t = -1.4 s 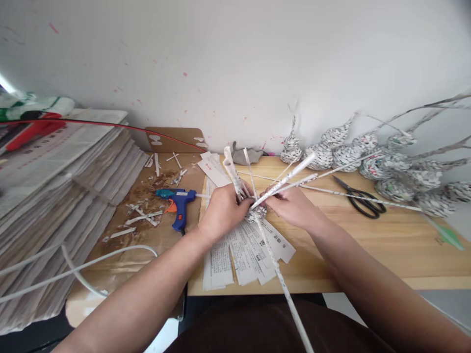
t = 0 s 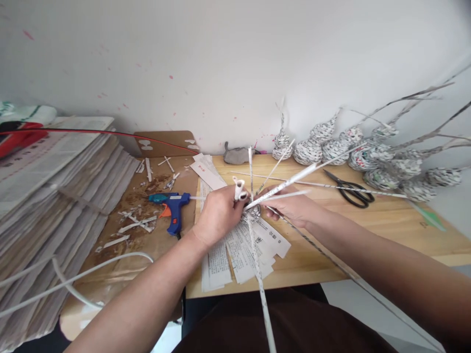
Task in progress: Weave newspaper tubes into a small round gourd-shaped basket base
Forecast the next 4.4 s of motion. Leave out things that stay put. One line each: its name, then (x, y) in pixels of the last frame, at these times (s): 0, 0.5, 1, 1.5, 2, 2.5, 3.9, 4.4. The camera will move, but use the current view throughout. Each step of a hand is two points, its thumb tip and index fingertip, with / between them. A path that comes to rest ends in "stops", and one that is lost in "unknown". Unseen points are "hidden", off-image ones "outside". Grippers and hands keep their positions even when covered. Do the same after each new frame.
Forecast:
woven newspaper basket base with tube spokes: (252, 212) (251, 215) (250, 217) (249, 216) (248, 219) (254, 221) stops
left hand: (242, 198)/(247, 201) (241, 199)/(246, 199) (249, 204)/(248, 198) (245, 202)/(247, 200) (244, 203)/(249, 204) (245, 206)/(249, 205) (249, 204)/(251, 206) (249, 203)/(253, 201)
right hand: (255, 203)/(259, 205) (255, 204)/(255, 205) (257, 206)/(254, 204) (255, 198)/(252, 198) (255, 201)/(250, 203) (258, 201)/(249, 204) (259, 201)/(259, 197) (262, 204)/(260, 205)

